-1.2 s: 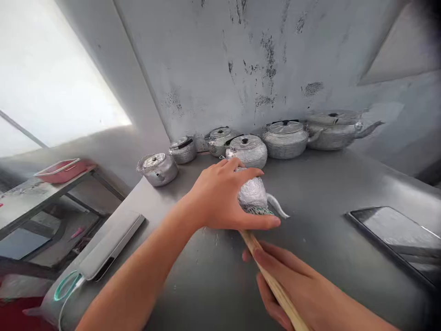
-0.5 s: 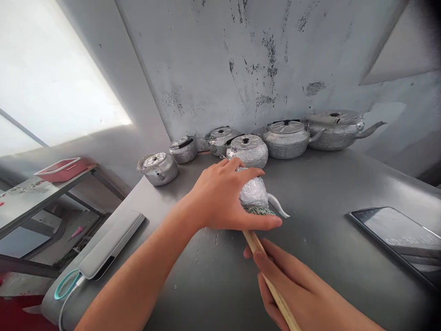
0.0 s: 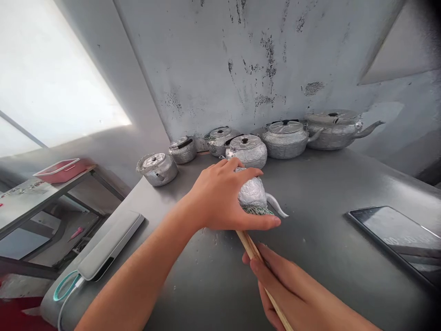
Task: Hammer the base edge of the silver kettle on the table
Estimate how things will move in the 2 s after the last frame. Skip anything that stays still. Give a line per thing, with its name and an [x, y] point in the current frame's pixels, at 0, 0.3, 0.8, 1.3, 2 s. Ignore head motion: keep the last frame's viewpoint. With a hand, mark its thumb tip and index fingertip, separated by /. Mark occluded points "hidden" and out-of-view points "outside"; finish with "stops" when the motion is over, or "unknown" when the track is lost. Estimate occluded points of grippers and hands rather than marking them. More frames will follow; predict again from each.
wooden-handled hammer: [259, 267] [260, 265] [258, 257] [259, 256] [260, 250]
left hand: [280, 223]/[265, 174] [280, 224]/[265, 174] [277, 213]/[258, 171] [277, 213]/[258, 171] [275, 208]/[254, 168]

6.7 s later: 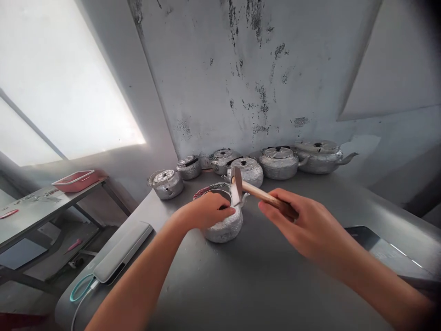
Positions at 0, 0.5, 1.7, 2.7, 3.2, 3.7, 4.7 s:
silver kettle with cord-wrapped handle: [222, 219] [215, 205] [216, 208] [205, 207] [213, 206] [217, 205] [217, 204]
wooden-handled hammer: [272, 201] [280, 226] [269, 254] [270, 254] [269, 251] [272, 240] [273, 233]
left hand: [237, 210]/[217, 213] [226, 189]/[212, 197] [224, 193]/[210, 201] [222, 192]/[201, 193] [222, 186]/[212, 196] [224, 184]/[218, 193] [230, 183]/[212, 193]
right hand: [262, 201]/[279, 218] [260, 228]/[292, 238] [245, 263]/[273, 275] [246, 259]/[275, 275] [246, 256]/[274, 272] [246, 242]/[277, 257] [247, 232]/[280, 249]

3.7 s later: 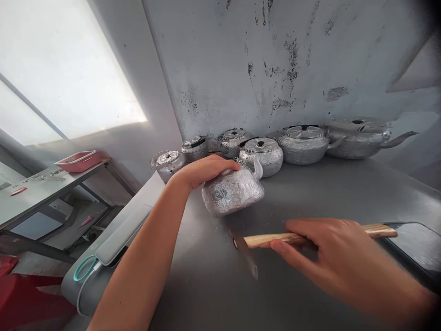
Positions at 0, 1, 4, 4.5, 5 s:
wooden-handled hammer: [307, 238] [313, 231] [294, 213] [295, 217] [307, 226]
right hand: [271, 238]/[313, 259] [277, 228]/[321, 252] [285, 221]/[303, 238] [284, 224]/[303, 241] [286, 226]/[303, 242]

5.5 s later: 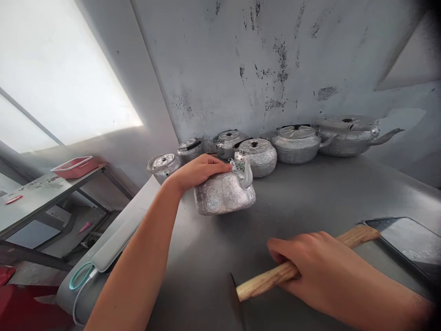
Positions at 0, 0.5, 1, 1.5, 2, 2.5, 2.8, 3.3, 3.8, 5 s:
left hand: [236, 166]/[224, 182] [241, 169]/[229, 183] [234, 168]/[224, 181] [234, 175]/[209, 181] [233, 179]/[214, 179] [235, 177]/[223, 174] [242, 178]/[229, 168] [244, 186]/[233, 175] [245, 185]/[234, 168] [244, 180]/[209, 182]

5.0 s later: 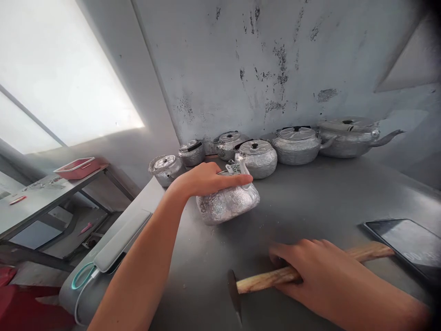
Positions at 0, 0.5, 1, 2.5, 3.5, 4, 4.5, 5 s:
silver kettle with cord-wrapped handle: [227, 198] [213, 196] [214, 195] [235, 196] [236, 202] [234, 203] [241, 221] [237, 214]
left hand: [244, 182]/[210, 184] [213, 184]/[206, 183] [219, 170]/[209, 180] [243, 161]/[219, 179] [238, 176]/[226, 184] [261, 166]/[220, 181] [268, 205]/[236, 205] [265, 202]/[243, 207]

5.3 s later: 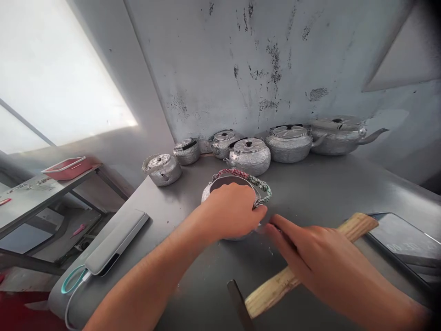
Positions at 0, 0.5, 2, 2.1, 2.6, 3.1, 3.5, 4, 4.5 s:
silver kettle with cord-wrapped handle: [233, 208] [231, 207] [231, 207] [231, 207] [230, 206] [222, 200] [222, 198] [223, 203] [222, 203]
wooden-handled hammer: [307, 264] [308, 266] [309, 269] [309, 269] [304, 266] [304, 282] [300, 263] [296, 258] [298, 256]
left hand: [264, 208]/[246, 216] [267, 209]/[245, 218] [264, 213]/[238, 211] [264, 213]/[238, 211] [265, 214]/[240, 212] [232, 213]/[213, 196] [217, 203]/[209, 199] [231, 183]/[205, 186] [238, 175]/[203, 182]
right hand: [269, 229]/[281, 247] [272, 234]/[282, 254] [270, 238]/[278, 250] [272, 238]/[278, 250] [270, 234]/[276, 245] [260, 247]/[282, 267] [260, 246]/[286, 267] [254, 251]/[287, 272] [254, 258]/[290, 270]

